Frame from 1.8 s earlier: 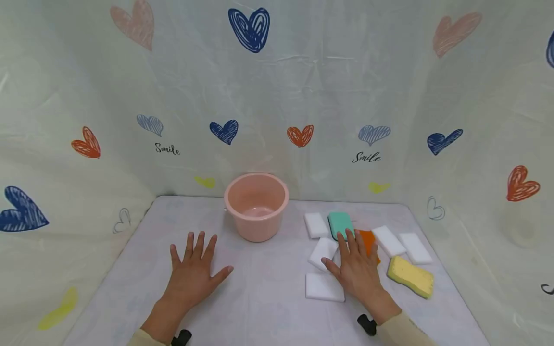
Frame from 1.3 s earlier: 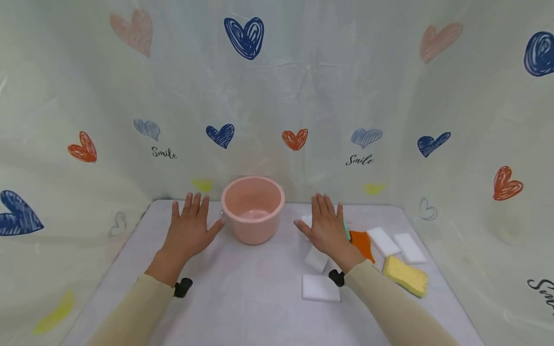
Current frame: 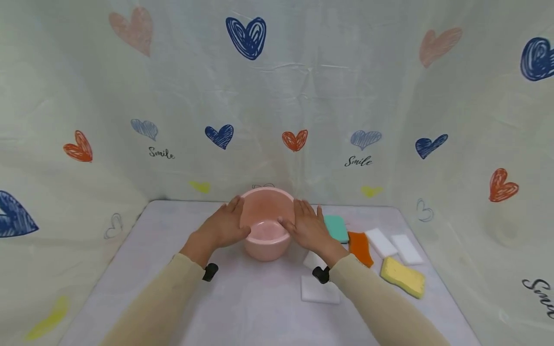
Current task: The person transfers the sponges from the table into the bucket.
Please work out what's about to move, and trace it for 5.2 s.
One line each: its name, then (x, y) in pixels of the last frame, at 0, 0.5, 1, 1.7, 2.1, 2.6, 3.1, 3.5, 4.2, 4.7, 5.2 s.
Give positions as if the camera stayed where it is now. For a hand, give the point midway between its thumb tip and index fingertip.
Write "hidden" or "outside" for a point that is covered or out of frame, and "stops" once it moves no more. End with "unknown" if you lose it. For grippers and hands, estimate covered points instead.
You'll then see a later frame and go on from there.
pink plastic bucket: (267, 224) (259, 241) (253, 261) stops
white rectangular sponge: (320, 289) (320, 289) (320, 289) (320, 289) (320, 289) (320, 289) (320, 289) (320, 289) (320, 289) (320, 288) (326, 242)
left hand: (240, 213) (232, 231) (223, 249) (217, 246) (219, 245) unknown
right hand: (284, 210) (280, 225) (278, 249) (278, 251) (278, 251) (278, 250) (316, 246) (342, 260) (328, 290) (327, 293) (336, 247)

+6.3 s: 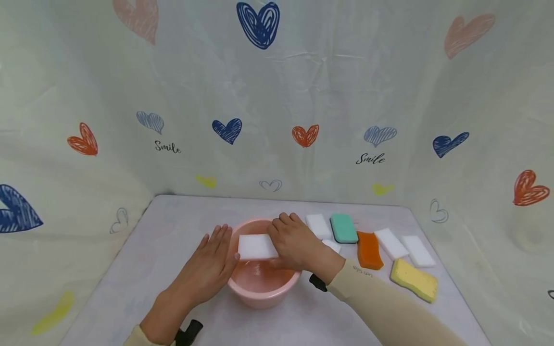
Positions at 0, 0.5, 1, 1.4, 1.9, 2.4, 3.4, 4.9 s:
white rectangular sponge: (259, 247) (260, 247) (262, 273) stops
white rectangular sponge: (332, 247) (332, 247) (332, 247) (332, 247) (332, 247) (332, 247) (333, 258) (330, 242)
right hand: (266, 251) (266, 251) (269, 252) (287, 230) (338, 236) (330, 249) (336, 257) (338, 243)

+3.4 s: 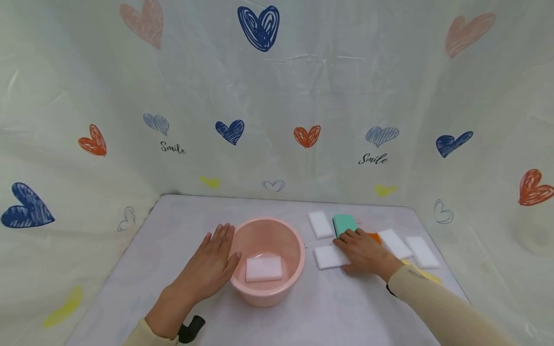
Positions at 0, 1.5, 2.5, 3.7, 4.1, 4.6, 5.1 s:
white rectangular sponge: (332, 256) (330, 240) (273, 232) (264, 262) stops
right hand: (338, 257) (340, 242) (283, 236) (269, 244) (269, 242) (303, 207) (323, 222)

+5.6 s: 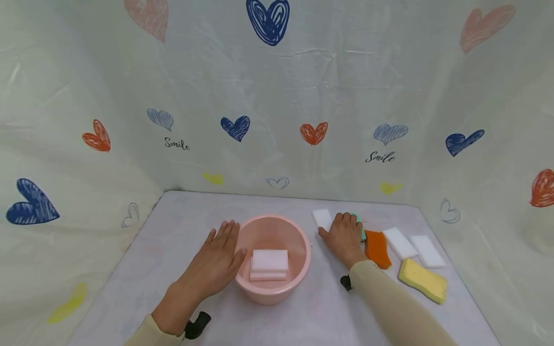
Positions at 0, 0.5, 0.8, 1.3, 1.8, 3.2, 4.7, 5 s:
white rectangular sponge: (323, 220) (323, 220) (323, 220) (323, 221) (326, 222) (318, 213) (271, 236) (271, 257)
right hand: (328, 230) (326, 232) (326, 234) (328, 234) (332, 232) (327, 218) (280, 238) (278, 239)

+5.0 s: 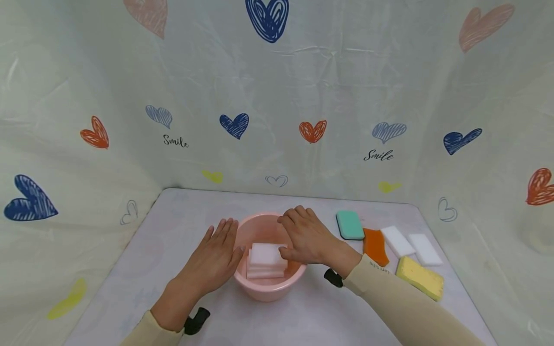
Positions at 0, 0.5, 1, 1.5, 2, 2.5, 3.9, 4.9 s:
white rectangular sponge: (397, 241) (397, 241) (397, 241) (397, 241) (397, 241) (397, 241) (400, 232) (353, 210)
right hand: (277, 236) (279, 234) (303, 222) (353, 221) (391, 228) (407, 250) (406, 246) (364, 219)

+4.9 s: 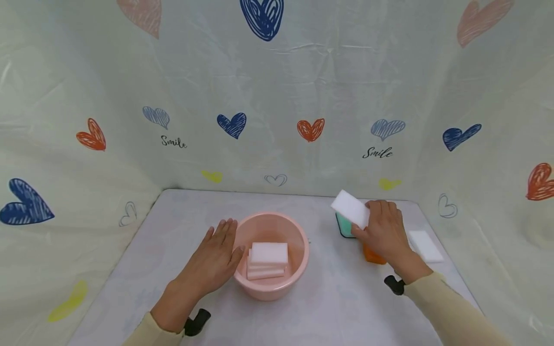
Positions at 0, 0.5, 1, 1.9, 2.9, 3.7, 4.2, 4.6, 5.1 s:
white rectangular sponge: (351, 209) (310, 211) (277, 231) (270, 249) stops
right hand: (363, 217) (320, 216) (286, 235) (278, 239) (369, 217) (426, 246) (437, 260) (435, 262) (435, 255)

